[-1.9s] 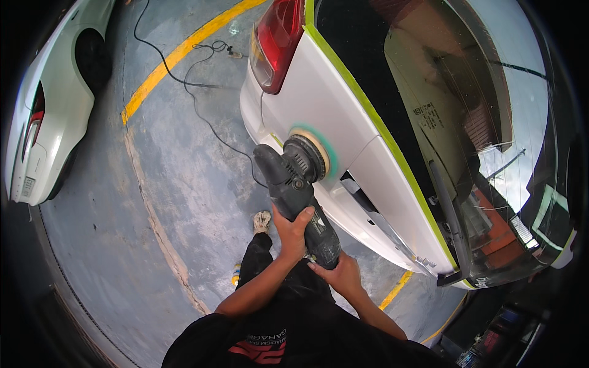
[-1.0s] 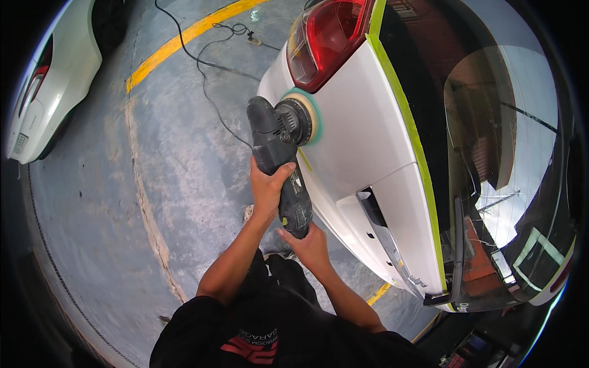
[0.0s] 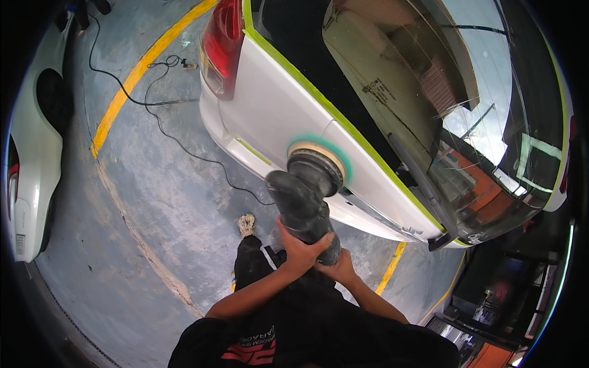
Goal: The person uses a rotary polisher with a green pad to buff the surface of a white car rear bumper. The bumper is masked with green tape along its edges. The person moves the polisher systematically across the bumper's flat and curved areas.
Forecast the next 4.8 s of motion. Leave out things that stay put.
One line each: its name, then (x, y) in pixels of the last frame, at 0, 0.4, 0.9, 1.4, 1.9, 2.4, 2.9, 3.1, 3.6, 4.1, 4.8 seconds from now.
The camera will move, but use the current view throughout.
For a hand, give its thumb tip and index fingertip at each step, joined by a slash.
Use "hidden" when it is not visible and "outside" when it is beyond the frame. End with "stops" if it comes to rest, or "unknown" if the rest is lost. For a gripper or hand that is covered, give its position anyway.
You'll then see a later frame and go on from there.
black rotary polisher with green pad: (306, 202) (276, 181) (379, 234) (319, 204) (274, 172) (276, 178) (273, 180) (273, 180) (226, 157) (219, 158) (260, 176)
left hand: (330, 235)/(293, 209) (311, 206)/(285, 182) (398, 265)/(371, 250) (344, 235)/(313, 214) (295, 191)/(255, 181) (296, 197)/(263, 187) (292, 194)/(262, 186) (289, 196)/(261, 189) (238, 157)/(232, 156) (233, 157)/(227, 155) (276, 183)/(252, 181)
right hand: (312, 265)/(320, 249) (307, 241)/(315, 222) (374, 277)/(378, 266) (338, 247)/(345, 236) (304, 224)/(314, 212) (308, 232)/(317, 219) (303, 234)/(313, 223) (300, 240)/(311, 227) (264, 211)/(277, 207) (260, 215)/(274, 213) (301, 235)/(310, 222)

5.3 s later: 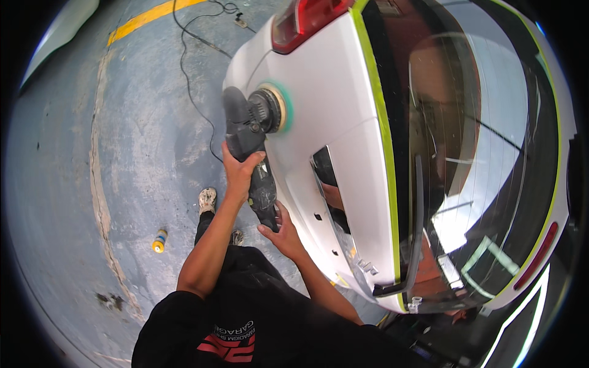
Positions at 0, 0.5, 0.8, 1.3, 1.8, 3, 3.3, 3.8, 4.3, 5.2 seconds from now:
black rotary polisher with green pad: (250, 141) (201, 169) (169, 193) (107, 170) (102, 152) (97, 163) (121, 171) (139, 172) (136, 164) (144, 184)
white car tailgate with green masking tape: (391, 202) (391, 202) (378, 227) (392, 213) (399, 238) (399, 303) (402, 290) (404, 277) (398, 281) (397, 297)
left hand: (262, 153)/(242, 138) (211, 177)/(195, 159) (183, 212)/(164, 186) (117, 196)/(103, 163) (106, 191)/(90, 142) (98, 208)/(95, 137) (120, 217)/(114, 143) (145, 215)/(122, 140) (147, 207)/(119, 133) (156, 224)/(128, 157)
right hand: (261, 224)/(276, 205) (340, 267)/(344, 254) (336, 253)/(348, 242) (349, 256)/(356, 247) (359, 310)/(361, 290) (252, 278)/(278, 283) (242, 267)/(267, 272) (232, 263)/(256, 264) (231, 267)/(253, 269) (204, 267)/(232, 275)

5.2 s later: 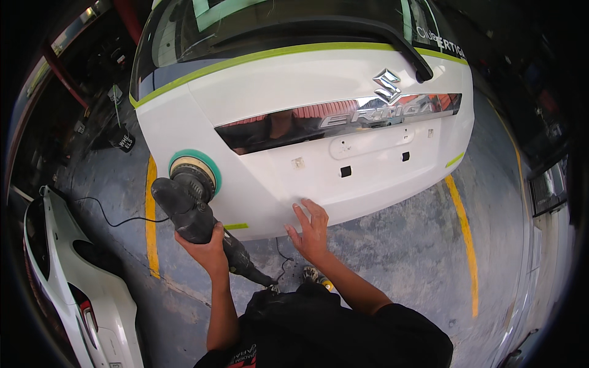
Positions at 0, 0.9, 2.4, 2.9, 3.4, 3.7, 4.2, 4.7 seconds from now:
black rotary polisher with green pad: (197, 216) (232, 206) (205, 204) (210, 219) (207, 214) (196, 219) (273, 215) (198, 224)
white car tailgate with green masking tape: (322, 78) (252, 90) stops
left hand: (218, 222)/(185, 219) (231, 242)/(219, 214) (199, 233)/(203, 205) (217, 250)/(214, 227) (212, 245)/(212, 224) (203, 243)/(200, 223) (259, 255)/(249, 224) (213, 253)/(208, 229)
right hand: (287, 226)/(295, 206) (240, 270)/(269, 247) (221, 269)/(253, 234) (223, 282)/(252, 248) (216, 279)/(243, 245) (214, 277)/(236, 243) (263, 282)/(293, 262) (220, 277)/(240, 251)

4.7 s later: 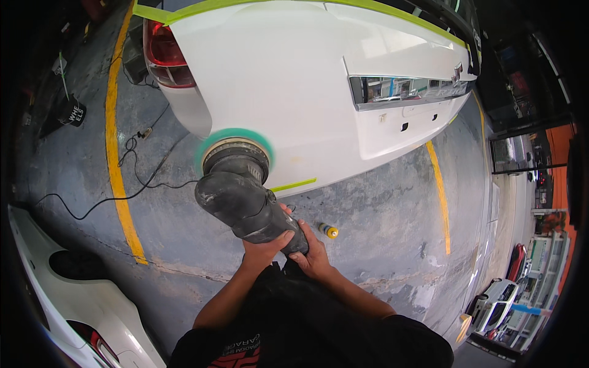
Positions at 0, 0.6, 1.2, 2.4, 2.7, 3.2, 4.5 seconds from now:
black rotary polisher with green pad: (247, 201) (284, 183) (296, 186) (234, 195) (276, 185) (206, 116) (244, 131)
left hand: (293, 234)/(277, 205) (332, 218)/(324, 189) (338, 219)/(330, 194) (260, 243)/(257, 216) (277, 234)/(268, 193) (244, 186)/(243, 145) (256, 200)/(245, 137)
right hand: (287, 256)/(303, 220) (311, 240)/(323, 205) (320, 239)/(328, 207) (260, 257)/(275, 229) (258, 251)/(277, 224) (231, 227)/(268, 187) (257, 250)/(306, 206)

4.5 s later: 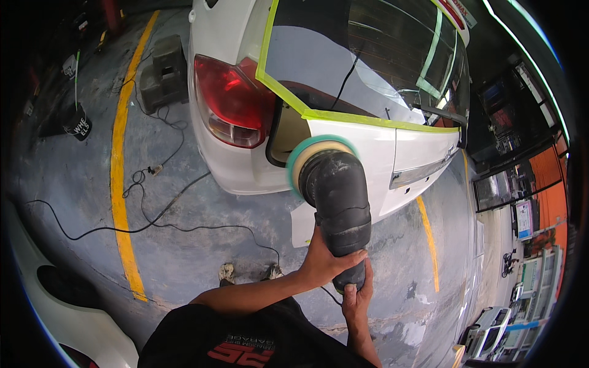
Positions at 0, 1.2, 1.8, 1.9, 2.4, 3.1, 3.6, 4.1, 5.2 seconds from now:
black rotary polisher with green pad: (338, 202) (307, 253) (311, 228) (311, 234) (319, 234) (315, 221) (317, 219) (330, 248) (391, 259)
white car tailgate with green masking tape: (414, 136) (414, 136) (414, 136) (414, 136) (414, 136) (414, 136) (394, 140) (405, 142) (419, 157)
left hand: (364, 247)/(348, 209) (329, 289)/(326, 267) (335, 269)/(333, 238) (333, 273)/(330, 242) (339, 275)/(336, 246) (342, 260)/(341, 236) (283, 204)/(272, 188) (288, 213)/(292, 201) (302, 236)/(312, 218)
right hand: (348, 280)/(366, 250) (321, 305)/(331, 283) (327, 284)/(344, 256) (324, 289)/(342, 261) (327, 290)/(342, 265) (325, 275)/(334, 252) (324, 277)/(324, 259) (323, 299)/(321, 283) (365, 300)/(348, 290)

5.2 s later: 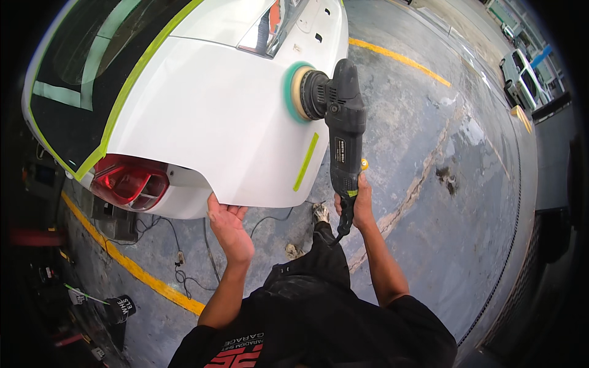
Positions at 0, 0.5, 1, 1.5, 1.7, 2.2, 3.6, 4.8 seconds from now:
black rotary polisher with green pad: (341, 118) (314, 160) (313, 154) (309, 142) (294, 167) (330, 139) (330, 180) (316, 158)
white car tailgate with green masking tape: (212, 41) (207, 62) (216, 47) (240, 24) (238, 24) (237, 22) (260, 35) (260, 35)
left hand: (205, 212)/(219, 180) (203, 216)/(230, 188) (207, 221)/(236, 194) (243, 230)/(254, 197) (247, 241)/(256, 200) (258, 232)/(260, 198) (363, 231)/(331, 210) (376, 172)/(346, 156)
right hand: (362, 176)/(341, 183) (343, 225)/(330, 208) (347, 218)/(337, 197) (352, 198)/(346, 173) (351, 216)/(344, 181) (364, 209)/(358, 185) (359, 239)/(354, 211) (380, 203)/(362, 163)

